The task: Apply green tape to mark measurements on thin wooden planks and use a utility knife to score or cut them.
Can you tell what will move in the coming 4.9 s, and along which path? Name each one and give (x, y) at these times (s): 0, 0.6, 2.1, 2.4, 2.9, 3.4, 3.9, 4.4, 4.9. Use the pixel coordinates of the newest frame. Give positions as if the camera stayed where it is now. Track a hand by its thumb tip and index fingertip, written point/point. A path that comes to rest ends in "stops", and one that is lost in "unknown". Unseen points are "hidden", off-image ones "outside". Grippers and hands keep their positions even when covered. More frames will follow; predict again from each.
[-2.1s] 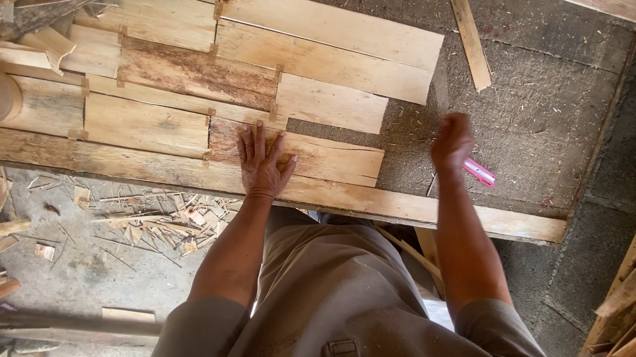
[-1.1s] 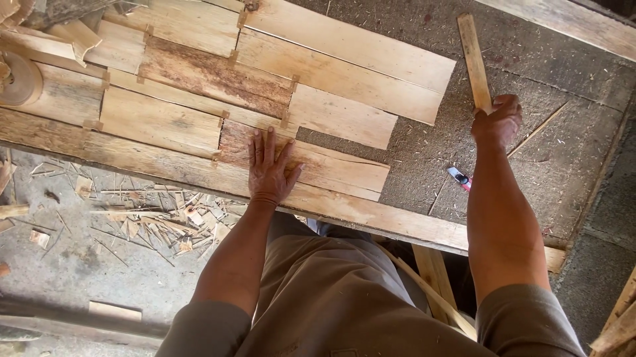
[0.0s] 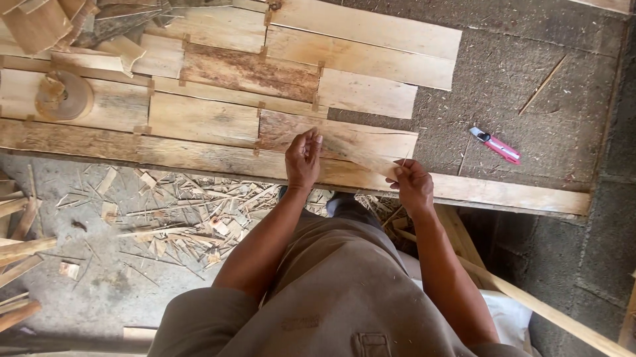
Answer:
narrow wood veneer strip: (358, 156) (327, 177) (375, 115) (375, 115) stops
left hand: (319, 137)/(315, 128) (286, 156)/(285, 160) (341, 144)/(327, 117) (344, 138)/(331, 113) (345, 138)/(330, 113) (345, 138)/(332, 113) (346, 138)/(332, 113) (347, 140)/(329, 117) (353, 139)/(347, 115)
right hand: (398, 168)/(395, 163) (372, 177)/(373, 172) (419, 116)/(415, 114) (415, 116)/(412, 114) (430, 116)/(426, 114) (425, 120)/(422, 117) (408, 127)/(416, 116) stops

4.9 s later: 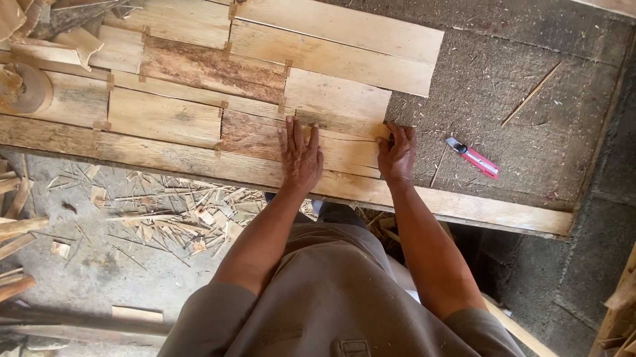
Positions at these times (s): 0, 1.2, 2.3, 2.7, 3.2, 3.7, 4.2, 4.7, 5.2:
red utility knife: (473, 158) (469, 155) (387, 109) (401, 121) (393, 119) (339, 117) (314, 112) stops
right hand: (379, 137)/(388, 124) (459, 158)/(474, 141) (385, 117)/(389, 113) (395, 127)/(403, 128) (389, 127)/(396, 126) (350, 120)/(354, 122) (329, 118)/(326, 113) (331, 122)/(323, 110) (335, 122)/(330, 113)

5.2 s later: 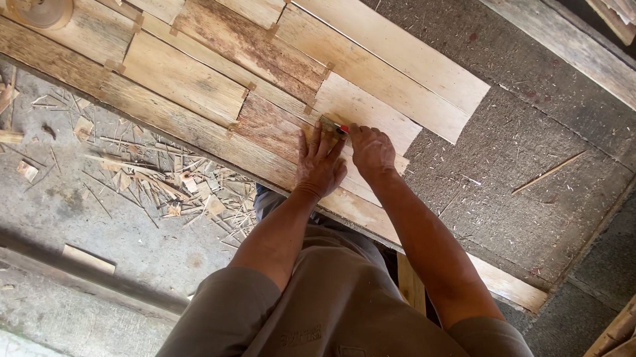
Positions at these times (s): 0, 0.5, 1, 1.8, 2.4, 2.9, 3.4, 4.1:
red utility knife: (345, 130) (359, 137) (371, 144) (392, 156) (413, 168) (438, 184) (491, 209) (491, 209)
right hand: (359, 143)/(356, 132) (375, 150)/(367, 135) (387, 157)/(377, 141) (405, 162)/(397, 155) (428, 179)/(417, 165) (449, 189)/(442, 186) (459, 183)/(454, 187) (489, 207)/(488, 206)

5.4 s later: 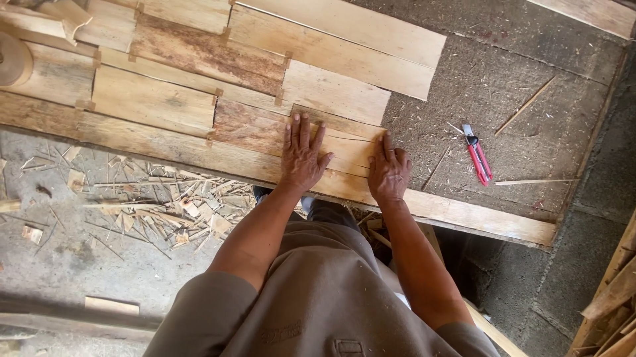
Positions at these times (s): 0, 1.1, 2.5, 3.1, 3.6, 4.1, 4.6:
thin tan wood sliver: (525, 105) (525, 105) (525, 105) (536, 81) (432, 111) (460, 122) (404, 234)
pale veneer offcut: (537, 181) (537, 181) (560, 121) (537, 72) (444, 109) (448, 129) (414, 234)
right hand: (372, 158)/(380, 135) (370, 157)/(375, 136) (524, 149)/(528, 151) (516, 110)/(519, 108) (450, 123)/(446, 133) (443, 160)/(440, 164) (434, 256)/(426, 252)

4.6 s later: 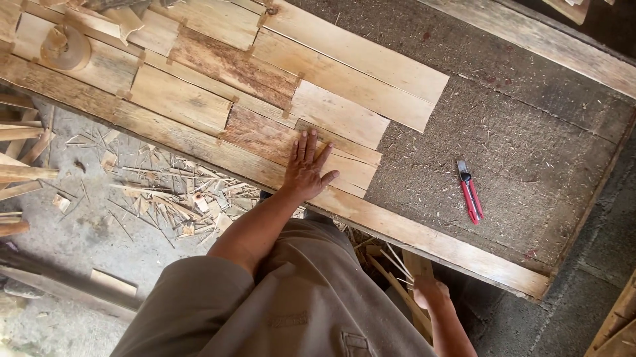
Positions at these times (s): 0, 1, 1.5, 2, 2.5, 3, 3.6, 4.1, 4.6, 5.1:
green plastic cup: hidden outside outside outside outside outside outside outside (315, 19) (329, 32)
small piece of brown paper tape: hidden hidden hidden (92, 89) (162, 102) (211, 104) (281, 161) (306, 197) (304, 174) (310, 168)
left hand: (337, 174)/(329, 141) (262, 153)/(268, 119) (80, 96)/(82, 90) (93, 91)/(94, 93) (164, 98)/(163, 100) (208, 103)/(208, 105) outside outside (332, 50)/outside (348, 66)/outside
right hand: (420, 291)/(413, 285) (299, 202)/(307, 193) (252, 178)/(262, 166) (232, 167)/(241, 154) (190, 126)/(194, 115) (216, 108)/(218, 107) (282, 161)/(282, 160) (309, 202)/(309, 200) (307, 176)/(308, 175) (312, 172)/(313, 171)

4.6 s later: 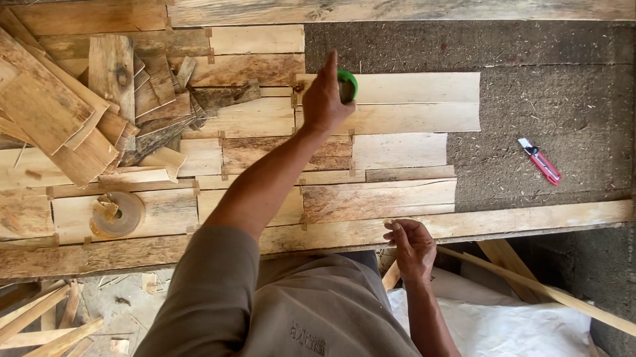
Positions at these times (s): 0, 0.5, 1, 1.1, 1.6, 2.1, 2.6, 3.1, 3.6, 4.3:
green plastic cup: (344, 87) (356, 92) (355, 99) stops
small piece of brown paper tape: (391, 223) (393, 216) (375, 147) (370, 147) (356, 140) (356, 134) (360, 108) (358, 105) (361, 109) (364, 105)
left hand: (355, 103)/(329, 49) (371, 110)/(344, 62) (367, 137)/(368, 151) (366, 144)/(366, 149) (353, 139)/(351, 130) (352, 132)/(351, 129) (356, 106)/(347, 90) (356, 105)/(323, 100) (356, 103)/(321, 100) (362, 102)/(327, 105)
right hand: (396, 225)/(395, 223) (398, 218)/(396, 216) (384, 152)/(383, 149) (379, 152)/(376, 149) (368, 144)/(361, 140) (362, 134)/(362, 135) (366, 109)/(371, 101) (364, 107)/(376, 96) (370, 109)/(379, 100) (365, 102)/(383, 98)

